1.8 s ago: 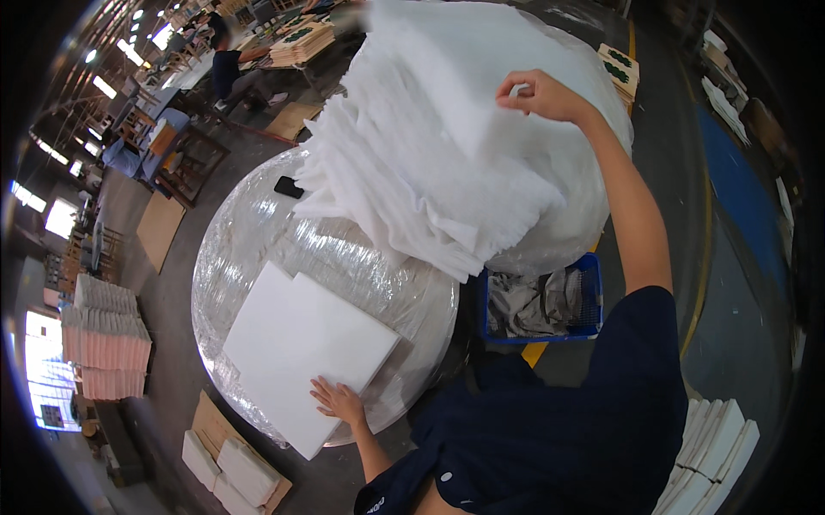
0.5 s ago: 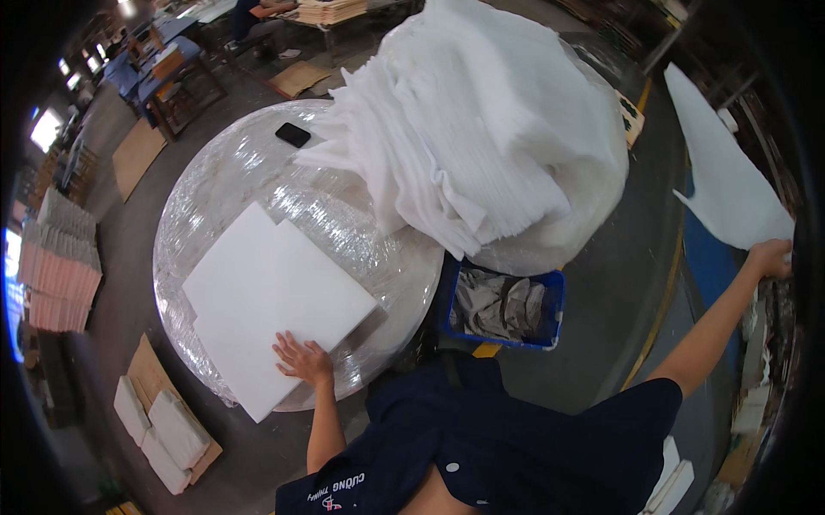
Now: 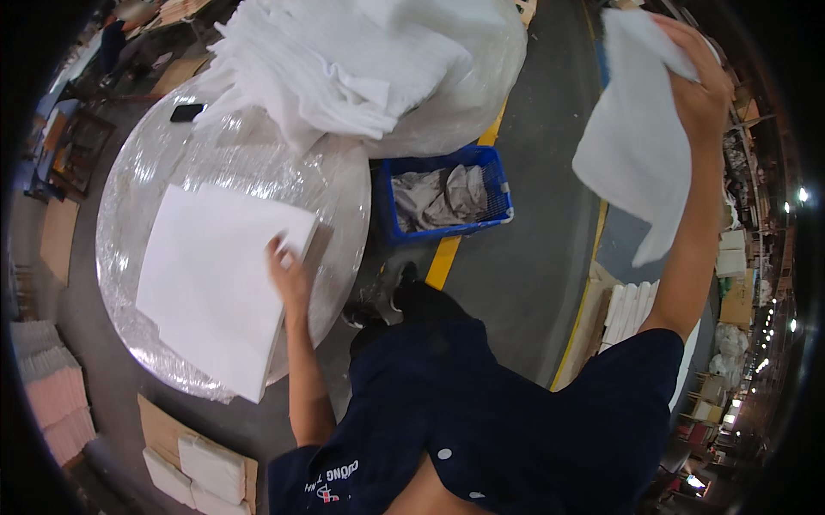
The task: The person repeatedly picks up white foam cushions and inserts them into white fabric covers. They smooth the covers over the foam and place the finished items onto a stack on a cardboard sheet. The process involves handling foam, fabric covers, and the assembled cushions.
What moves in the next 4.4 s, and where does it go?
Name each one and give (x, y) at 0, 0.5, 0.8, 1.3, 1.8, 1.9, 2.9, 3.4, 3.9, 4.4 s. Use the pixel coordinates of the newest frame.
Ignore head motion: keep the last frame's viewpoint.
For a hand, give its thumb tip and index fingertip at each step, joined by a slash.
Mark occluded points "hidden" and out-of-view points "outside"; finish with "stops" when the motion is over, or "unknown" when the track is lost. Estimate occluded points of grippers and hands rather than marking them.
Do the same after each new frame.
white fiber batting sheet: (634, 142) (503, 225) (416, 268) (455, 332) (462, 300) (446, 318) (194, 282) (205, 275) (195, 264) (111, 198)
left hand: (302, 247)/(287, 235) (417, 202)/(418, 182) (347, 306)/(339, 265) (399, 328)/(376, 311) (406, 337)/(386, 324) (384, 361)/(363, 345) (147, 322)/(130, 345) (209, 312)/(199, 319) (158, 311)/(165, 291) (79, 298)/(79, 296)
right hand: (672, 60)/(666, 34) (546, 160)/(553, 139) (468, 203)/(458, 194) (443, 288)/(435, 275) (518, 250)/(511, 224) (524, 252)/(515, 230) (191, 176)/(183, 147) (255, 237)/(258, 221) (213, 185)/(211, 182) (108, 139)/(103, 134)

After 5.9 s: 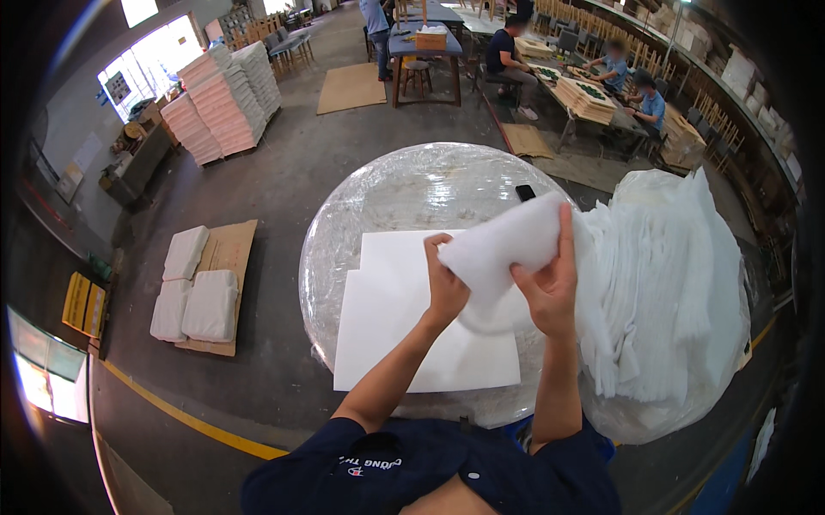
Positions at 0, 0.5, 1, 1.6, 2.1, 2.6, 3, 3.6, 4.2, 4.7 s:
white fiber batting sheet: (505, 255) (501, 208) (417, 136) (419, 290) (441, 357) (440, 334) (426, 320) stops
left hand: (484, 261)/(454, 234) (452, 253)/(445, 240) (317, 104)/(315, 89) (349, 367)/(356, 355) (390, 360)/(374, 328) (367, 353)/(365, 343) (355, 236)/(351, 236) (358, 228)/(348, 231) (359, 240)/(358, 248) (384, 244)/(361, 244)
right hand: (517, 270)/(563, 206) (507, 171)/(548, 119) (504, 66)/(502, 62) (534, 365)/(527, 341) (519, 307)/(535, 294) (512, 249)/(513, 245) (498, 237)/(505, 234) (494, 230)/(499, 233) (497, 250)/(502, 251) (471, 240)/(489, 244)

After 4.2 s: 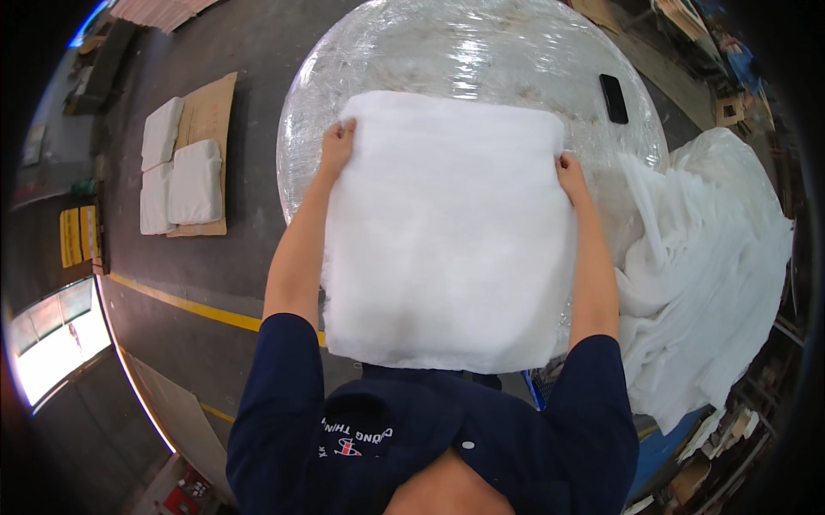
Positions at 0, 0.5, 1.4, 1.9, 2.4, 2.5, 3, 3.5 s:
white fiber batting sheet: (451, 232) (447, 234) (453, 233) (444, 241) (446, 267) (447, 272) (446, 248) (445, 271)
left hand: (356, 118)/(354, 125) (394, 126)/(358, 121) (396, 114)/(369, 98) (378, 141)/(355, 132) (343, 323)/(340, 326) (337, 328)/(336, 330) (346, 333)/(342, 324) (363, 350)/(369, 329)
right hand: (552, 155)/(556, 156) (524, 138)/(545, 146) (541, 131)/(556, 131) (541, 166)/(556, 169) (538, 339)/(539, 335) (541, 345)/(538, 339) (531, 339)/(533, 333) (524, 353)/(519, 351)

